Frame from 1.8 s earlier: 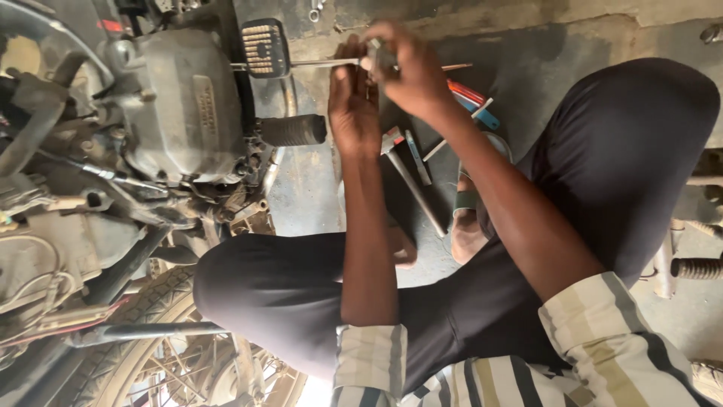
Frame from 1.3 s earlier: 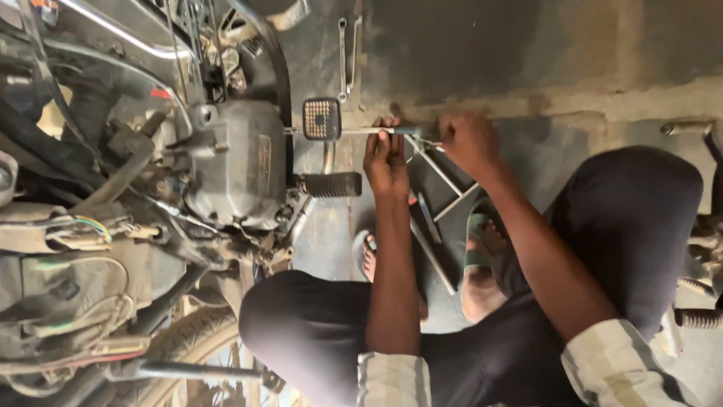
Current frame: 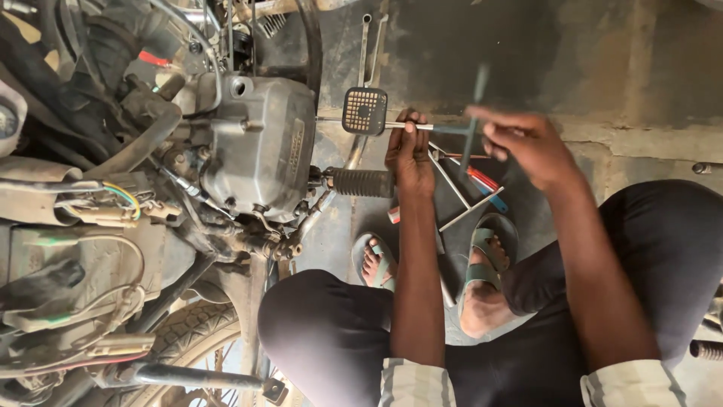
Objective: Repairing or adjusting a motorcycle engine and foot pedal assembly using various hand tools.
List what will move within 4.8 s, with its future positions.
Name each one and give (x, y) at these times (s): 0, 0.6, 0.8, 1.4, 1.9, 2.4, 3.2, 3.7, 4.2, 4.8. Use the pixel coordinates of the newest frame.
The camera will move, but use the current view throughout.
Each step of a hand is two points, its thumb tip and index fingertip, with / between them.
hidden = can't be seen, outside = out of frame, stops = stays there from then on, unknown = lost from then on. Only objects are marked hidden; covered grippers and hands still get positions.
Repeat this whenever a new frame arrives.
left hand: (408, 128)/(405, 113) (405, 128)/(404, 118) (402, 129)/(402, 118) (428, 127)/(422, 112) (422, 124)/(414, 109) (415, 123)/(409, 108) (411, 123)/(408, 110) stops
right hand: (485, 133)/(473, 116) (487, 168)/(475, 157) (495, 135)/(485, 112) (498, 106)/(473, 113) (489, 136)/(476, 119) (483, 130)/(467, 155) (481, 124)/(479, 115) (480, 122)/(477, 133) (465, 129)/(477, 139) (476, 128)/(477, 95)

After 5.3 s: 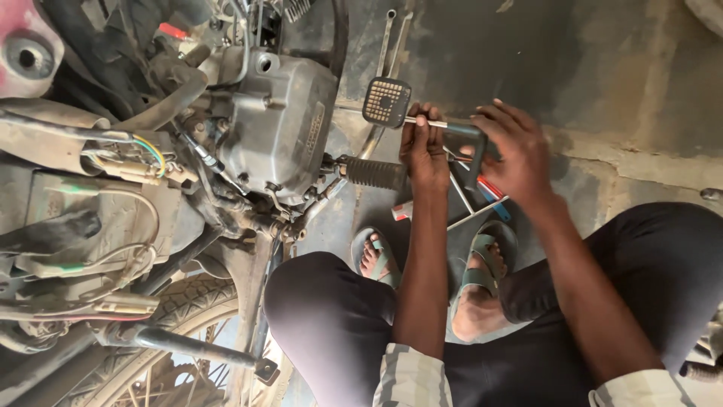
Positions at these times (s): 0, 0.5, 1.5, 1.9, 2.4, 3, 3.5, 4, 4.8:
T-handle socket wrench with dark green grip: (423, 121) (412, 130) (412, 122) (411, 121) (409, 122) (416, 120) (432, 96) (354, 105) (328, 87)
left hand: (420, 121)/(416, 106) (407, 136)/(409, 117) (420, 140)/(417, 128) (421, 140)/(418, 128) (423, 143)/(422, 129) (443, 166)/(450, 155) (350, 209)/(353, 195) (352, 209)/(357, 201) (341, 197)/(350, 199)
right hand: (462, 148)/(477, 119) (436, 147)/(437, 134) (432, 129)/(433, 121) (431, 126)/(432, 117) (430, 125)/(434, 123) (442, 123)/(443, 118) (467, 102)/(469, 97) (394, 112)/(396, 99) (373, 91)/(385, 84)

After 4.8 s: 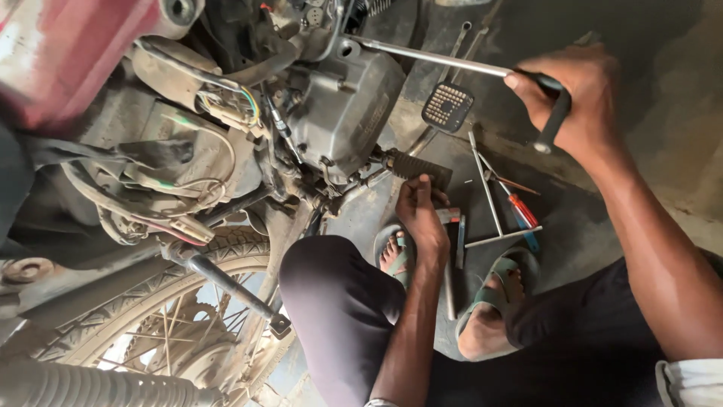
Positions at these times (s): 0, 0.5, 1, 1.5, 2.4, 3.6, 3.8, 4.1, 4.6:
T-handle socket wrench with dark green grip: (461, 64) (471, 71) (468, 65) (477, 62) (459, 123) (420, 116) (425, 130) (396, 177) (374, 186)
right hand: (507, 77)/(518, 73) (513, 84)/(521, 81) (507, 73)/(517, 75) (514, 70)/(524, 69) (511, 133)/(515, 120) (487, 131)/(500, 126) (492, 136)/(509, 125) (452, 176)/(458, 165) (438, 197)/(438, 182)

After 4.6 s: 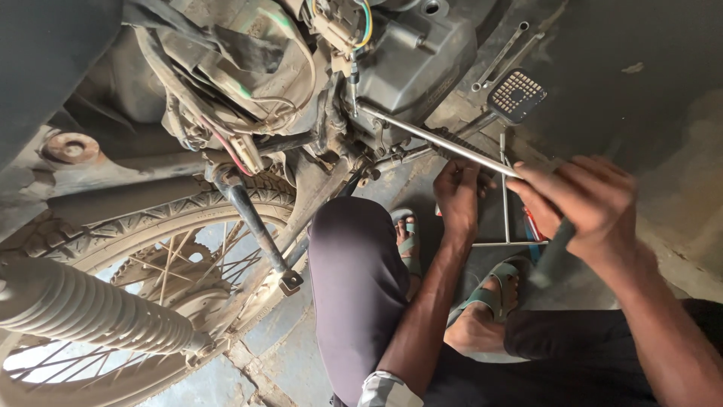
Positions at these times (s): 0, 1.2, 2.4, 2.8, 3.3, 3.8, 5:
T-handle socket wrench with dark green grip: (465, 153) (630, 117) (491, 182) (493, 206) stops
orange oil dipstick with grey cap: hidden hidden (547, 172) (547, 169) (560, 171) (686, 172) outside
left hand: (475, 162)/(480, 165) (471, 154)/(474, 167) (481, 145)/(484, 163) (481, 147)/(483, 168) (484, 146)/(489, 166) (548, 169)/(525, 148) (537, 173)/(525, 157)
right hand: (514, 185)/(521, 168) outside/(686, 141) (472, 242)/(475, 217) (513, 207)/(522, 196) (547, 186)/(540, 184) (609, 160)/(610, 161) (555, 162)/(559, 154)

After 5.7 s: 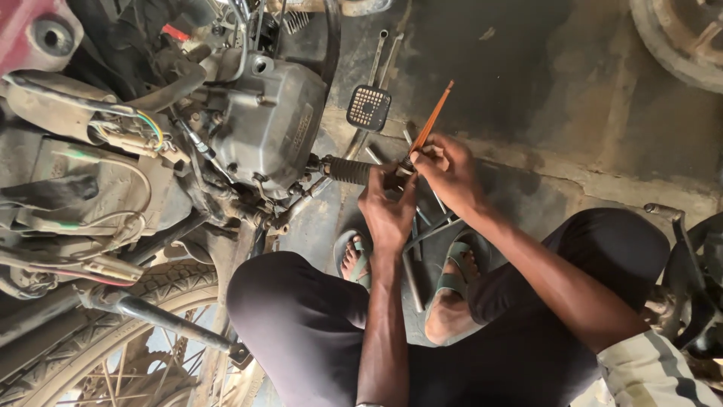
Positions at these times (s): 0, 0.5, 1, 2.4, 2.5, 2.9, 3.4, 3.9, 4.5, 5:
orange oil dipstick with grey cap: (428, 128) (459, 134) (451, 122) (408, 150) (402, 157) (291, 182) (245, 122) (192, 73) (192, 56) (187, 66)
left hand: (414, 174)/(396, 163) (427, 182)/(414, 168) (409, 175)/(401, 163) (425, 181)/(411, 173) (425, 184)/(412, 175) (401, 177)/(390, 172) (364, 174)/(350, 161) (381, 176)/(374, 161) stops
right hand: (414, 156)/(413, 151) (480, 105)/(474, 108) (409, 152)/(415, 154) (473, 97)/(476, 105) (472, 88)/(479, 103) (391, 170)/(385, 147) (339, 95)/(312, 76) (281, 54)/(235, 45) (233, 30)/(223, 5) (226, 41)/(200, 27)

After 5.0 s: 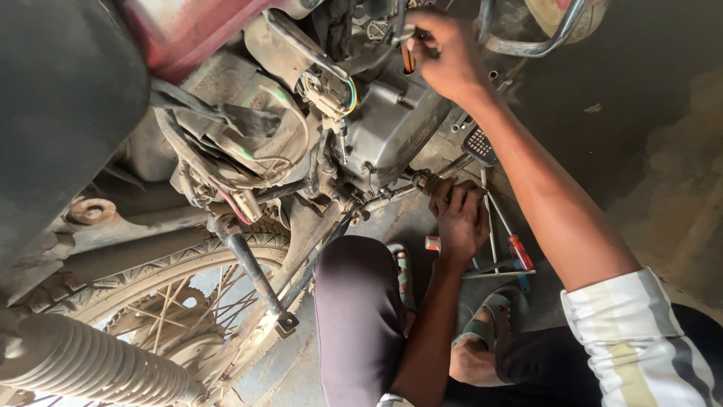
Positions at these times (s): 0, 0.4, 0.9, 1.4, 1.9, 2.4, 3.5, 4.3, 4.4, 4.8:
orange oil dipstick with grey cap: (407, 52) (403, 63) (407, 61) (405, 60) (403, 63) stops
left hand: (481, 207)/(482, 192) (481, 203)/(481, 190) (480, 204)/(480, 190) (481, 205)/(481, 191) (483, 207)/(480, 192) (483, 206)/(479, 192) (490, 210)/(472, 182) (487, 210)/(469, 185) stops
right hand: (410, 38)/(398, 18) (410, 73)/(394, 54) (398, 74)/(406, 50) (401, 67)/(398, 51) (414, 60)/(409, 33) (420, 78)/(415, 46) (399, 83)/(418, 39) (403, 86)/(419, 45) (402, 86)/(416, 48) (402, 86)/(412, 45)

